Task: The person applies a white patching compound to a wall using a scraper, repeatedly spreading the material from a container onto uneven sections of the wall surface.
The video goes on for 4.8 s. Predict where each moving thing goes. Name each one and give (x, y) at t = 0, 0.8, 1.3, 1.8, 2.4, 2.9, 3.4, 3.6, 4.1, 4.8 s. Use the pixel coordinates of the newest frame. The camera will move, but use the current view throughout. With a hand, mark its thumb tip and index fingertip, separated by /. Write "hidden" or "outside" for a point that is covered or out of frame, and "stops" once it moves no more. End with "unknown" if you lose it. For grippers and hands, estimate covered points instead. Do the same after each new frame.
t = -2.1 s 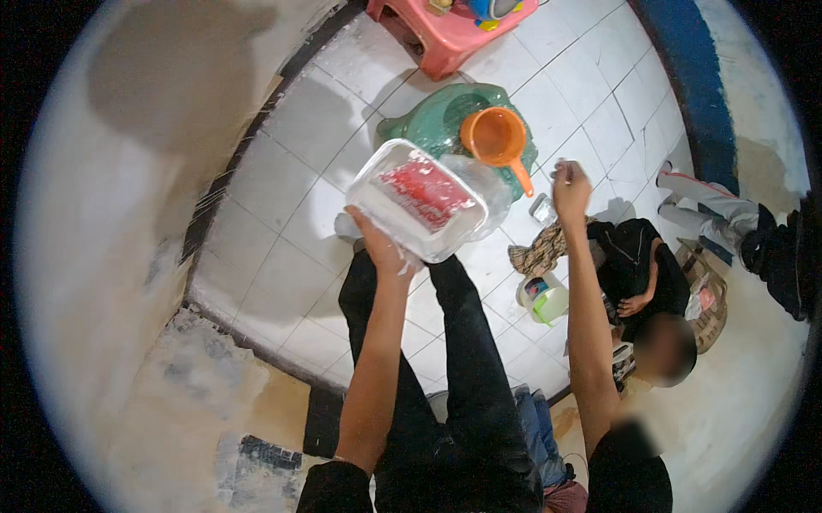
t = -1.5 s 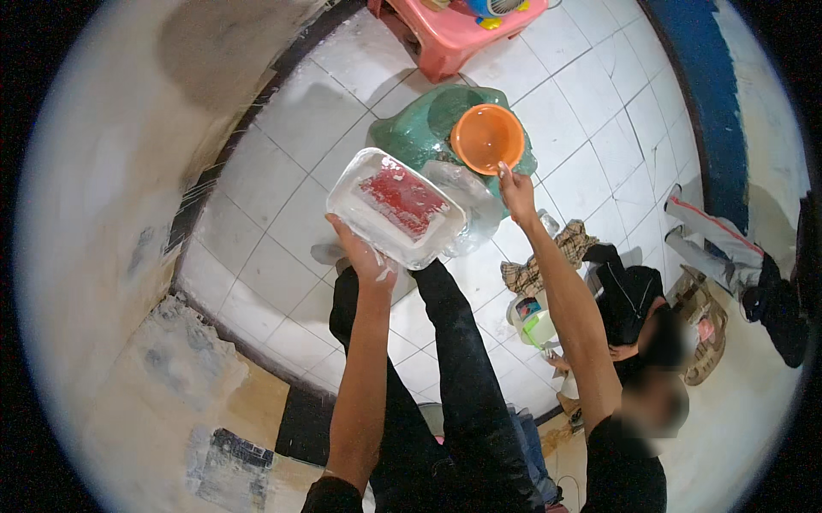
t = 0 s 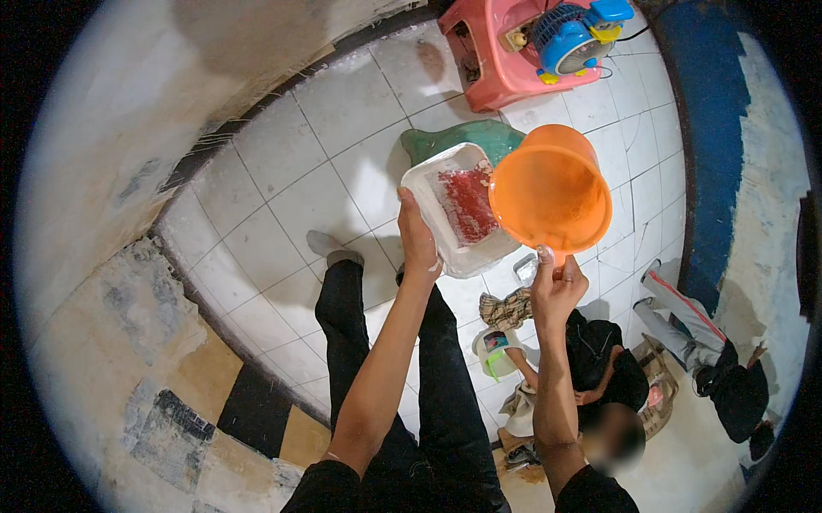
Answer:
white rectangular plastic tub: (456, 212) (460, 212) (406, 248) (405, 273) (402, 346) (168, 424) (48, 347) hidden hidden hidden
red plastic scraper: (467, 204) (472, 204) (417, 245) (419, 268) (426, 335) hidden hidden hidden hidden hidden
orange water dipper: (551, 192) (560, 196) (529, 179) (518, 193) (519, 211) stops
left hand: (399, 191)/(427, 175) (399, 194)/(426, 179) (344, 232)/(375, 215) unknown
right hand: (543, 249)/(544, 246) (548, 249)/(544, 260) (538, 203)/(532, 227) (530, 216)/(522, 235) (563, 376)/(587, 328) unknown

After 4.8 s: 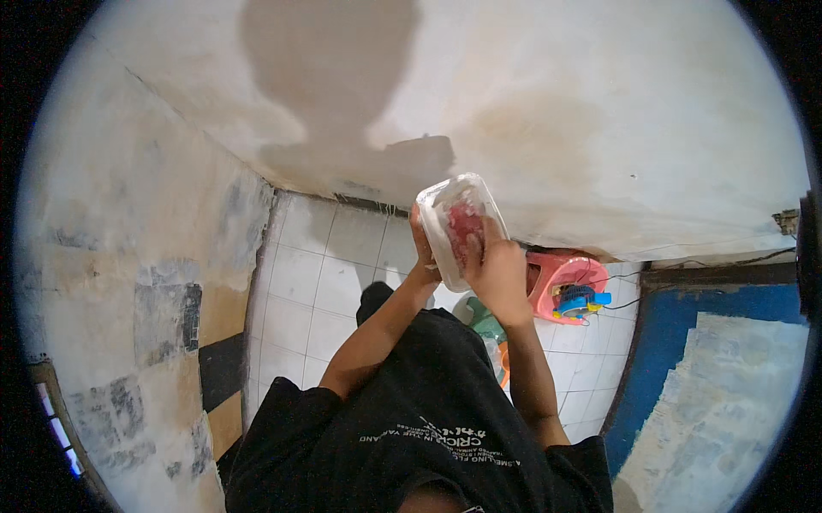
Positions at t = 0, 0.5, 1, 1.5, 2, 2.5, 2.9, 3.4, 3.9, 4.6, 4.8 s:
white rectangular plastic tub: (460, 228) (432, 205) (382, 198) (371, 207) (339, 206) (338, 202) (329, 201) (332, 197) (328, 196) (326, 185) (324, 187)
red plastic scraper: (464, 228) (457, 190) (381, 188) (360, 200) (332, 196) (320, 192) (323, 169) (320, 152) (314, 152) (317, 169) (312, 181)
left hand: (413, 204)/(459, 191) (393, 172)/(440, 162) (347, 166)/(394, 159) (336, 174)/(380, 169) (300, 179)/(348, 169) (297, 180)/(341, 168) (295, 172)/(337, 157) (295, 162)/(341, 150) (291, 160)/(335, 146) (283, 163)/(332, 146) (286, 167)/(333, 152)
right hand: (480, 237)/(489, 224) (458, 198)/(466, 191) (391, 196)/(403, 184) (369, 205)/(378, 197) (336, 200)/(343, 190) (328, 198)/(336, 190) (329, 178)/(335, 164) (333, 161)/(334, 147) (324, 166)/(323, 150) (326, 172)/(332, 166) (326, 176)/(332, 171)

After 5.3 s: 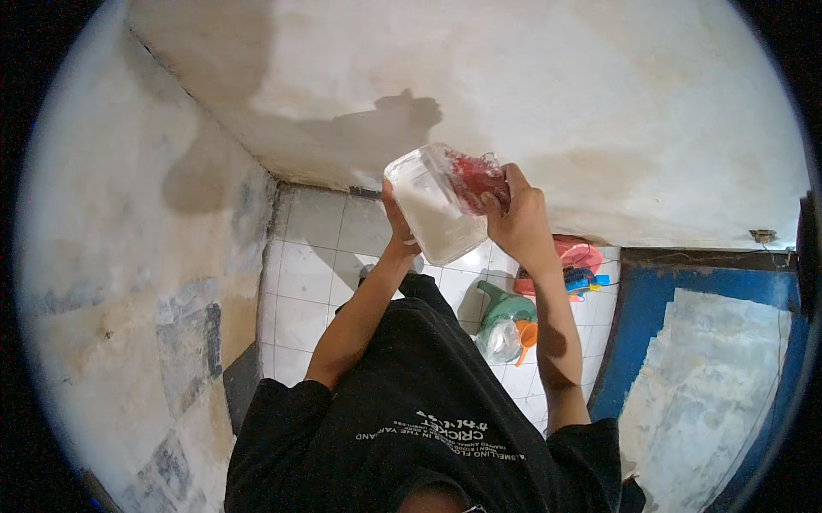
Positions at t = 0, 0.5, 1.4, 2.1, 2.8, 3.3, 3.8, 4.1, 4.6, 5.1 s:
white rectangular plastic tub: (435, 204) (435, 199) (450, 199) (443, 200) (454, 200) (447, 202) (454, 202) (467, 221) (469, 225) (453, 230)
red plastic scraper: (474, 182) (460, 193) (466, 220) (474, 226) (453, 233) (489, 230) (475, 264) (516, 208) (510, 225) (548, 202)
left hand: (378, 179)/(429, 160) (385, 186)/(426, 163) (398, 188)/(444, 166) (396, 191)/(434, 169) (396, 192)/(434, 170) (390, 185)/(439, 166) (405, 163)/(460, 162) (428, 167)/(474, 168) (427, 171)/(472, 171) (411, 175)/(465, 186)
right hand: (490, 197)/(493, 184) (481, 223)/(483, 202) (483, 239)/(481, 223) (473, 245)/(475, 233) (460, 249)/(456, 228) (495, 257)/(488, 234) (501, 282)/(493, 247) (532, 216)/(532, 213) (527, 220)/(531, 230) (558, 227)/(555, 219)

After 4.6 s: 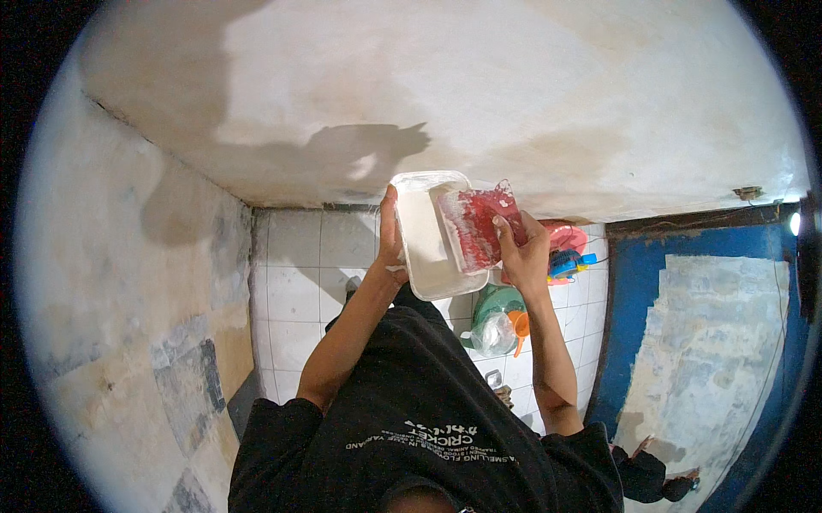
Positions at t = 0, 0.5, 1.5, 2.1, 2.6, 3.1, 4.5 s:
white rectangular plastic tub: (438, 235) (422, 242) (395, 234) (403, 240) (398, 242) (404, 249) (419, 250)
red plastic scraper: (480, 227) (517, 200) (525, 247) (476, 154) (449, 174) (407, 182) (430, 182)
left hand: (387, 186)/(434, 178) (372, 193)/(429, 195) (348, 169)/(403, 174) (362, 177)/(412, 182) (361, 177)/(412, 183) (352, 177)/(420, 184) (394, 182)/(441, 190)
right hand: (498, 220)/(503, 229) (530, 225)/(525, 217) (543, 251)/(541, 233) (511, 180)/(515, 181) (506, 187)/(490, 175) (478, 181)/(449, 169) (502, 193)/(477, 175)

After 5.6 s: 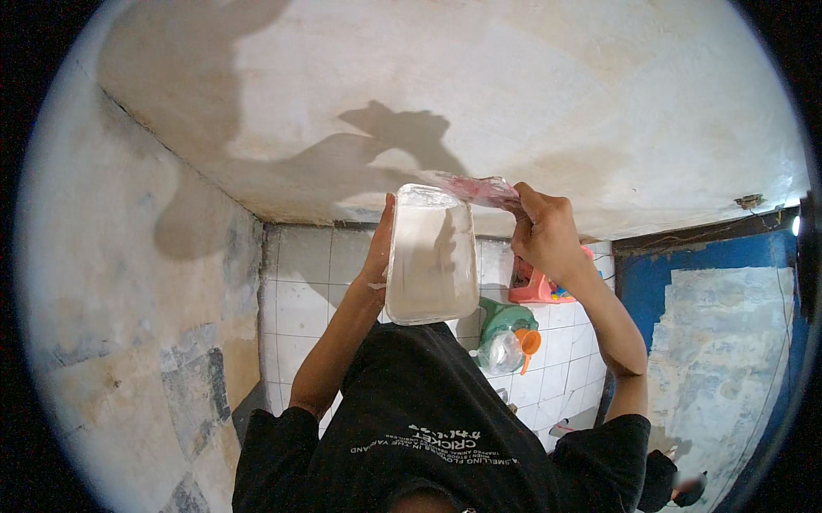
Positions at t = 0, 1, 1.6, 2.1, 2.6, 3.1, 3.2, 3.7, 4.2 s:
white rectangular plastic tub: (432, 255) (437, 246) (429, 239) (424, 237) (437, 256) (429, 260) (429, 261) (441, 267) (447, 271)
red plastic scraper: (477, 191) (481, 208) (488, 232) (489, 237) (482, 261) (506, 292) (514, 295) (508, 196) (484, 242)
left hand: (383, 194)/(443, 205) (381, 198)/(437, 207) (371, 196)/(428, 193) (369, 199)/(424, 190) (384, 207)/(436, 205) (393, 197)/(444, 208) (392, 197)/(445, 209) (399, 200)/(453, 214) (409, 206)/(457, 219)
right hand: (524, 212)/(514, 201) (528, 235)/(523, 224) (538, 252)/(533, 248) (523, 258)/(519, 260) (520, 255)/(505, 236) (546, 283)/(530, 260) (551, 282)/(535, 262) (537, 231)/(539, 227) (523, 263)/(519, 259)

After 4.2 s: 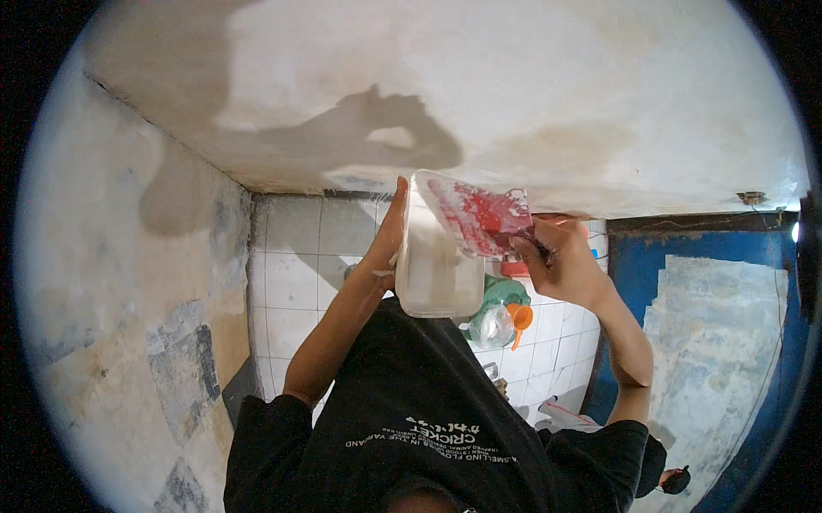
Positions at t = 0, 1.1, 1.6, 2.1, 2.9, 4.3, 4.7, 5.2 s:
white rectangular plastic tub: (439, 246) (424, 239) (426, 241) (418, 240) (426, 247) (419, 232) stops
red plastic scraper: (480, 217) (516, 185) (486, 219) (491, 286) (491, 185) (469, 211) (438, 212) (421, 215)
left hand: (400, 175)/(451, 191) (390, 202)/(434, 203) (392, 194)/(430, 195) (388, 199)/(425, 200) (373, 182)/(434, 194) (350, 235)/(391, 198) (353, 236)/(389, 202) (354, 232)/(385, 201)
right hand: (522, 242)/(517, 237) (525, 221)/(516, 228) (495, 242)/(496, 228) (512, 285)/(511, 253) (524, 219)/(533, 222) (488, 244)/(483, 222) (460, 245)/(455, 220) (447, 255)/(440, 227)

